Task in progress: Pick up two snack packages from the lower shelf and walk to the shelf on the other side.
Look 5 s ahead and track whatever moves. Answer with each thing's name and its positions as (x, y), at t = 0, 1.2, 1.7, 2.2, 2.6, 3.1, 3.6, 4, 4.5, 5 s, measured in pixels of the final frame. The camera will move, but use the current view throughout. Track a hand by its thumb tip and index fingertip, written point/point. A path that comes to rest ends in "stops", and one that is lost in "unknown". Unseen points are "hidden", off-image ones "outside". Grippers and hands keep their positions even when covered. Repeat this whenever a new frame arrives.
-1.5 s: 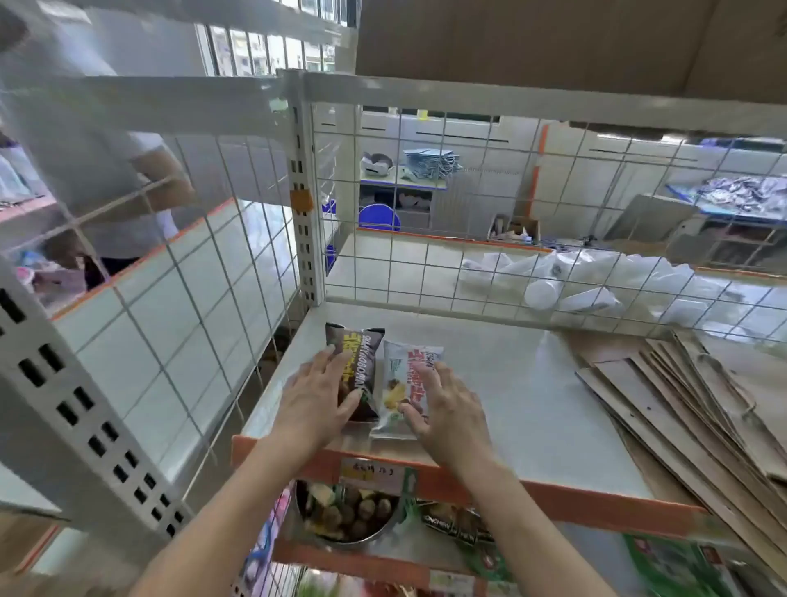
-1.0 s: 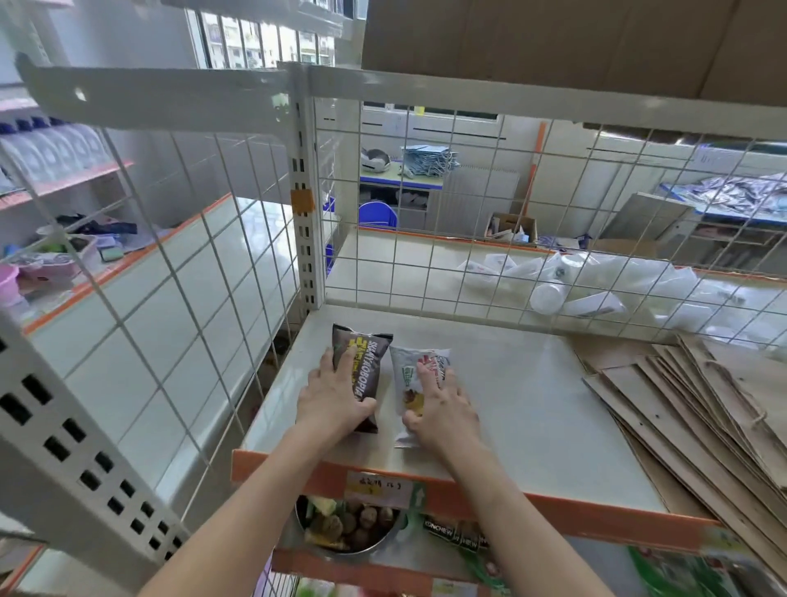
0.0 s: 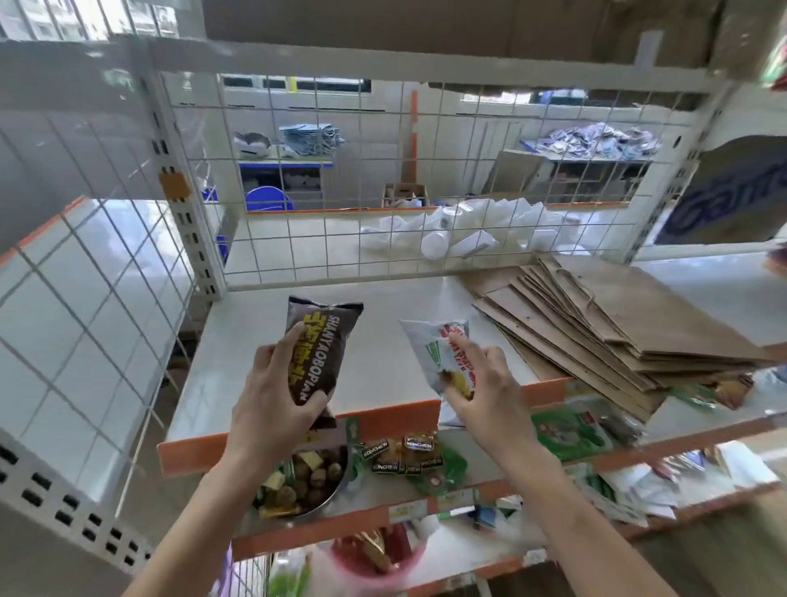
brown snack bag: (315, 359) outside outside outside hidden hidden hidden hidden hidden hidden
white snack bag: (448, 367) outside outside hidden hidden hidden hidden hidden hidden hidden
left hand: (324, 389)/(301, 321) (784, 446)/outside outside outside unknown
right hand: (440, 380)/(449, 331) outside unknown

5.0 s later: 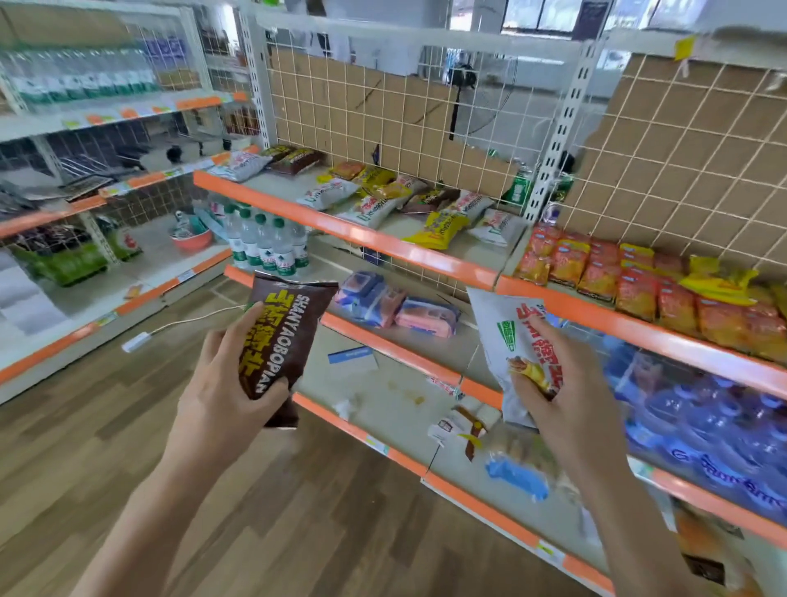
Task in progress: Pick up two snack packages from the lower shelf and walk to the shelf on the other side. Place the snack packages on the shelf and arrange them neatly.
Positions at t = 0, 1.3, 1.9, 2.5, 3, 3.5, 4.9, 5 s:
brown snack bag: (284, 348) (258, 179) (265, 159) (270, 168) stops
white snack bag: (520, 354) (362, 178) (336, 151) (323, 151) (337, 162) (384, 181) (400, 226) (400, 226)
left hand: (284, 377)/(263, 300) (262, 201)/(253, 161) (265, 172)/(261, 152) (267, 186)/(270, 170) (271, 180)/(278, 173) (298, 169)/(309, 166) (335, 183)/(344, 168) (344, 178)/(354, 170)
right hand: (512, 369)/(526, 314) (363, 190)/(371, 165) (336, 163)/(342, 141) (323, 161)/(331, 142) (332, 168)/(349, 154) (380, 189)/(397, 169) (403, 197)/(431, 195) (416, 204)/(442, 201)

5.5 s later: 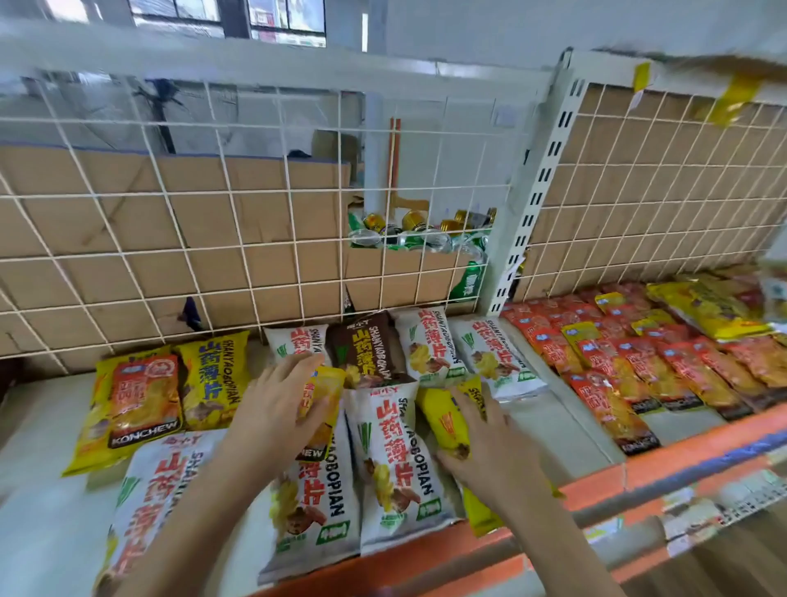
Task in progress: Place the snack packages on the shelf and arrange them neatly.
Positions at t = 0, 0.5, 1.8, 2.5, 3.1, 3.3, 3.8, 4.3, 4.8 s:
yellow snack bag: (467, 443) (514, 404) (519, 400) (506, 389) (396, 387) (332, 399) (184, 468) (64, 509) (8, 520)
brown snack bag: (368, 351) (373, 346) (393, 297) (261, 415) outside outside outside outside outside
left hand: (333, 389)/(323, 353) (387, 352)/(371, 325) (409, 309)/(381, 263) (284, 426)/(251, 361) (15, 571)/outside outside outside outside outside
right hand: (433, 437)/(452, 373) (490, 394)/(502, 336) (502, 402)/(510, 354) (489, 394)/(499, 337) (368, 387)/(386, 323) (304, 402)/(319, 333) (146, 470)/(163, 390) (14, 515)/(41, 427) outside

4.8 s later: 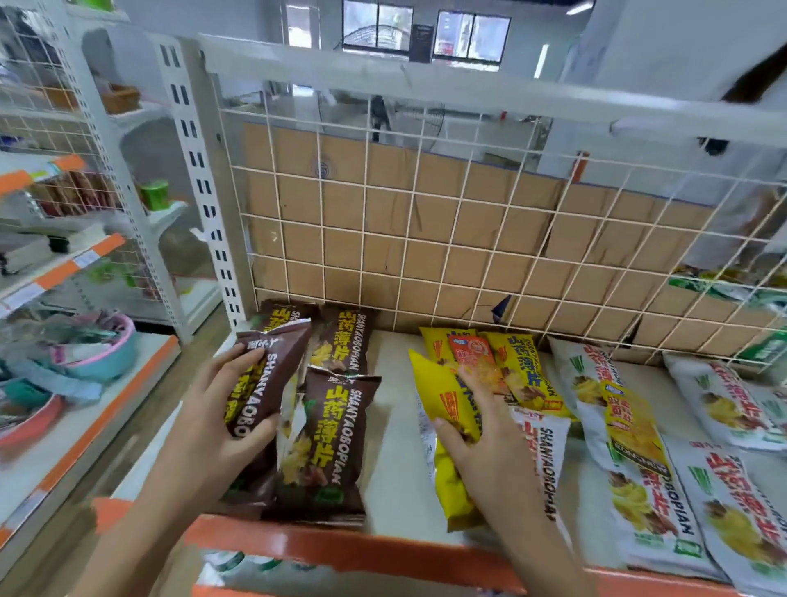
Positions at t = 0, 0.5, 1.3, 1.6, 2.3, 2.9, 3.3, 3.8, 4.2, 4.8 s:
yellow snack bag: (453, 431) (457, 456) (462, 463) (478, 474) stops
brown snack bag: (262, 404) (226, 381) (167, 391) (111, 407) (96, 417) (179, 415) (230, 413) (236, 411) (238, 419) (238, 419)
white snack bag: (204, 428) (204, 428) (204, 428) (204, 428) (236, 429) (345, 402) (357, 413) (394, 418) (485, 416) (669, 446)
left hand: (284, 419)/(276, 352) (260, 400)/(250, 337) (192, 408)/(187, 342) (137, 424)/(131, 356) (130, 430)/(119, 363) (205, 422)/(217, 364) (265, 411)/(256, 363) (264, 432)/(258, 405) (292, 415)/(281, 377) (477, 430)/(451, 402)
right hand: (433, 417)/(455, 359) (440, 437)/(470, 394) (403, 430)/(441, 397) (243, 407)/(263, 362) (200, 417)/(257, 357) (325, 392)/(370, 341) (340, 405)/(385, 352) (373, 406)/(432, 357) (469, 395)/(523, 350) (684, 442)/(702, 376)

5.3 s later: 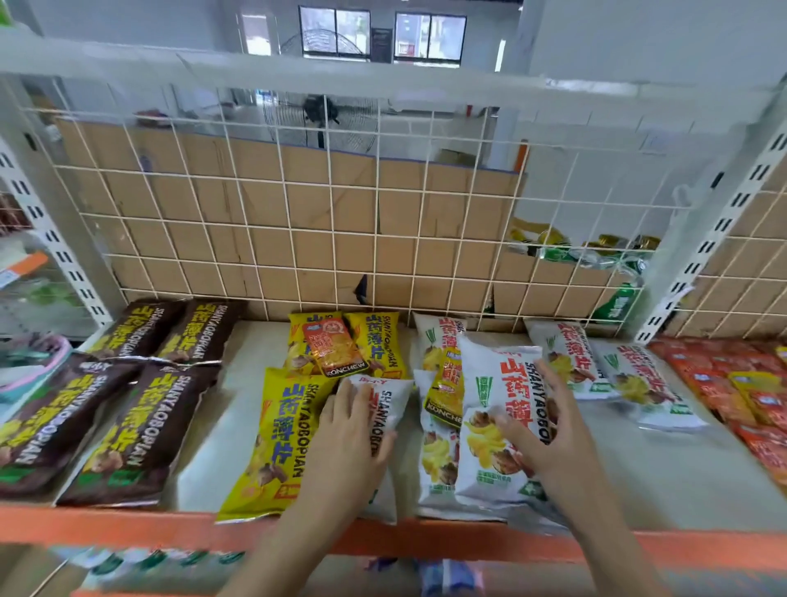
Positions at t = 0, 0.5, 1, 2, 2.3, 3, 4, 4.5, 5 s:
white snack bag: (502, 421) (506, 426) (556, 448) (725, 441) (721, 458) (681, 451) stops
white snack bag: (379, 431) (378, 429) (386, 424) (580, 409) (632, 446) (612, 454) (616, 462) stops
left hand: (396, 417)/(366, 368) (390, 427)/(368, 368) (394, 413)/(381, 352) (590, 395)/(576, 342) (645, 424)/(630, 371) (646, 433)/(596, 414) (639, 419)/(608, 384) (757, 445)/(729, 406) outside
right hand: (497, 410)/(528, 356) (496, 409)/(536, 356) (537, 427)/(592, 380) (730, 426)/(746, 378) (735, 450)/(735, 391) (689, 436)/(705, 388) outside outside outside

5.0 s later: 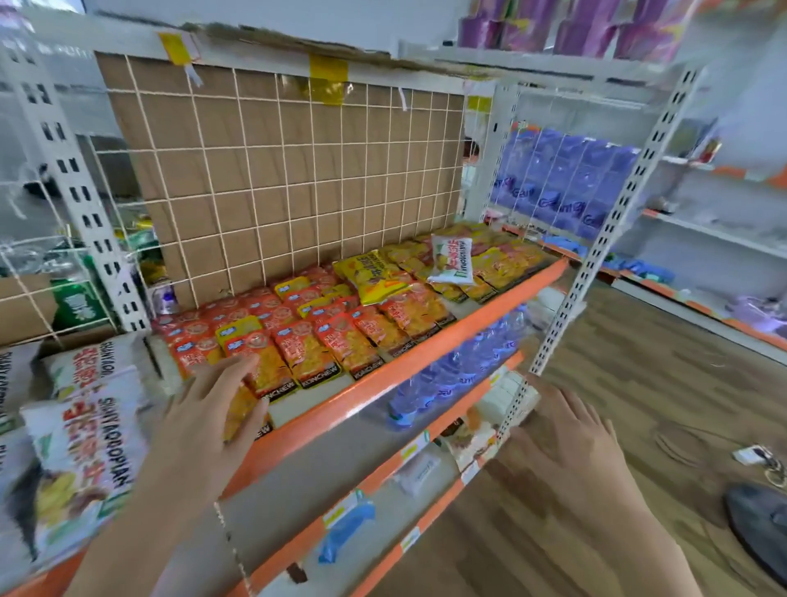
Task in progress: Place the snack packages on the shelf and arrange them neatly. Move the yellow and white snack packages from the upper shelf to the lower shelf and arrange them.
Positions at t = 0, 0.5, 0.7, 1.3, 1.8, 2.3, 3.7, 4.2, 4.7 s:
yellow snack bag: (373, 276) (373, 276) (373, 276) (373, 276) (371, 282) (376, 277) outside outside outside
white snack bag: (451, 260) (451, 260) (451, 260) (451, 260) (448, 265) (447, 259) (224, 356) (70, 412) outside
left hand: (264, 398)/(257, 365) (331, 342)/(312, 318) (342, 306)/(328, 281) (372, 268)/(351, 264) (381, 271)/(344, 260) (378, 272)/(346, 247) outside unknown
right hand: (509, 425)/(521, 376) (538, 376)/(538, 343) (529, 336)/(535, 309) (473, 277)/(479, 253) (446, 260)/(462, 238) (445, 260)/(459, 229) (214, 351)/(205, 290) (45, 407)/(27, 331) outside

